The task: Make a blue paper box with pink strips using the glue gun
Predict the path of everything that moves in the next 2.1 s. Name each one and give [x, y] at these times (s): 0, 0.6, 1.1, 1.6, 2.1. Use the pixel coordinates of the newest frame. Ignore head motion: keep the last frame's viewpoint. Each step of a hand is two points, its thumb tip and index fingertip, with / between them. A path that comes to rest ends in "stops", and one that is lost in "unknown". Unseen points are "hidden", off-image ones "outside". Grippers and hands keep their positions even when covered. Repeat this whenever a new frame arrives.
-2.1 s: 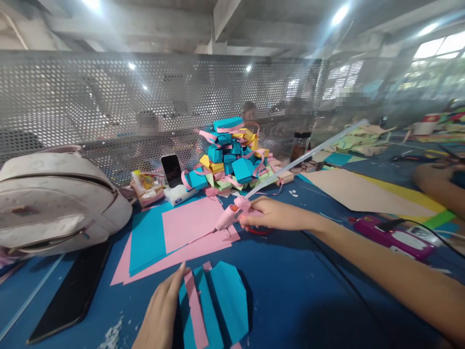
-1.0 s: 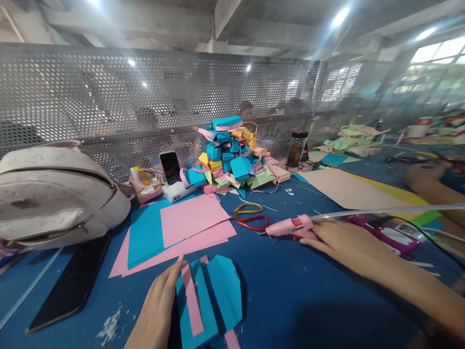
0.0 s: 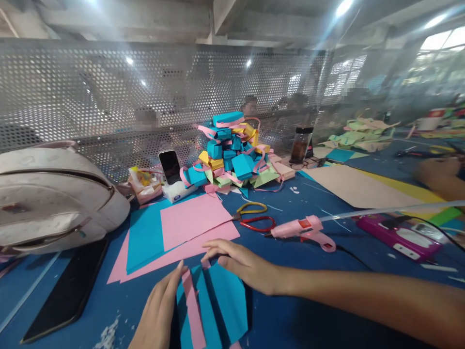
blue paper box with pink trim: [211, 305] [211, 296] stops
left hand: [180, 308]/[180, 262] [191, 295]/[187, 258] [185, 292]/[188, 262] stops
right hand: [217, 257]/[203, 258] [218, 258]/[206, 260] [221, 264]/[201, 260] stops

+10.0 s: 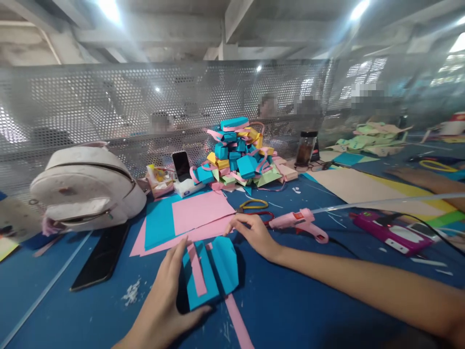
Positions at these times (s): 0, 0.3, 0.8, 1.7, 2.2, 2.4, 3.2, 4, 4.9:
blue paper box with pink trim: [209, 271] [205, 271] [207, 268] [207, 269] [201, 264] [201, 268] [206, 271] [207, 270] [204, 265]
long pink paper strip: [238, 321] [238, 321] [239, 313] [235, 304] [225, 287] [224, 293] [226, 295] [223, 294] [222, 282]
left hand: [199, 296]/[186, 240] [200, 296]/[182, 240] [201, 291]/[182, 237] [202, 292]/[186, 239] [194, 287]/[178, 239] [195, 290]/[181, 242] [201, 289]/[190, 240] [198, 287]/[190, 240] [199, 280]/[182, 236]
right hand: [229, 219]/[226, 235] [239, 299]/[232, 300] outside [245, 330]/[257, 346] [229, 297]/[241, 309] [225, 285]/[236, 294] [224, 283]/[231, 279] [222, 282]/[232, 282] [220, 274]/[229, 277]

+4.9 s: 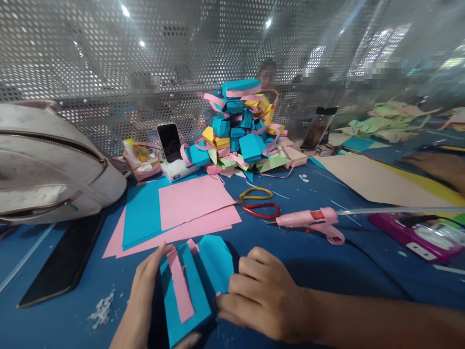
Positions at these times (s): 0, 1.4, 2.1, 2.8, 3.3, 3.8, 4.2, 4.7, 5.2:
pink hot glue gun: [312, 220] [312, 220] [312, 220] [312, 220] [312, 220] [312, 219] [312, 273] [276, 307] [274, 316]
blue paper box with pink trim: [195, 286] [193, 288] [198, 297] [200, 304] [205, 306] stops
long pink paper strip: [218, 299] [219, 335] outside outside outside stops
left hand: [187, 306]/[165, 247] [187, 309]/[163, 249] [193, 324]/[175, 262] [194, 328]/[176, 268] [197, 329]/[181, 266] stops
right hand: [216, 301]/[229, 301] [223, 296]/[239, 310] [226, 341]/[224, 307] [227, 335]/[233, 309] [317, 291]/[322, 300] [314, 221]/[307, 227] [312, 301]/[305, 303] [287, 335]/[276, 326] [284, 344]/[263, 332]

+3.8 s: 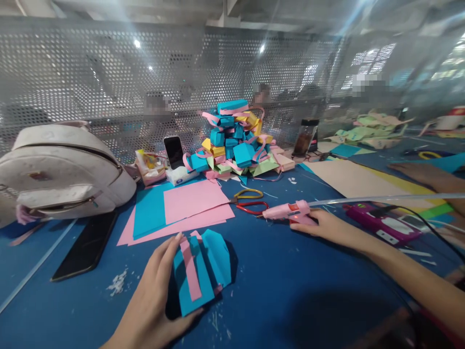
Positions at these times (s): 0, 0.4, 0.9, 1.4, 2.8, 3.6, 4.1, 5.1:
pink hot glue gun: [292, 211] [282, 245] [256, 276] [253, 280] [250, 277] [256, 282] [257, 285] hidden
blue paper box with pink trim: [201, 270] [201, 270] [201, 270] [201, 270] [200, 269] [200, 269] [195, 266] [193, 264]
left hand: [194, 289]/[181, 237] [193, 294]/[181, 239] [193, 293]/[182, 239] [193, 294]/[182, 238] [192, 294]/[180, 239] [193, 291]/[176, 237] [188, 286]/[167, 233] [185, 286]/[161, 231]
right hand: [291, 211]/[288, 218] [277, 260]/[275, 266] [261, 290]/[255, 287] [257, 293]/[244, 289] [256, 293]/[235, 285] [262, 294]/[263, 295] [264, 296]/[278, 299] unknown

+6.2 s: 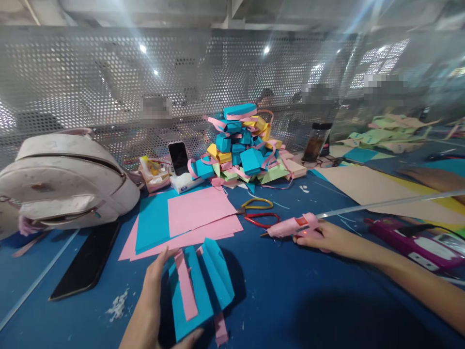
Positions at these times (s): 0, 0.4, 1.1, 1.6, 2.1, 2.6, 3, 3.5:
blue paper box with pink trim: [200, 287] [199, 285] [198, 284] [205, 295] [208, 299] [212, 303] stops
long pink paper strip: [221, 329] [221, 329] [221, 327] [230, 331] [234, 338] [235, 341] [236, 341] [237, 334]
left hand: [188, 304]/[165, 248] [190, 303]/[166, 247] [193, 308]/[165, 250] [197, 317]/[173, 253] [198, 321]/[177, 254] [204, 328]/[185, 258] [206, 330]/[190, 263] [201, 332]/[190, 262]
right hand: [297, 234]/[297, 241] [333, 256]/[325, 238] outside/[228, 335] [229, 335]/[251, 338] [237, 325]/[256, 342] [244, 338]/outside [239, 330]/[261, 345] [241, 330]/[248, 339]

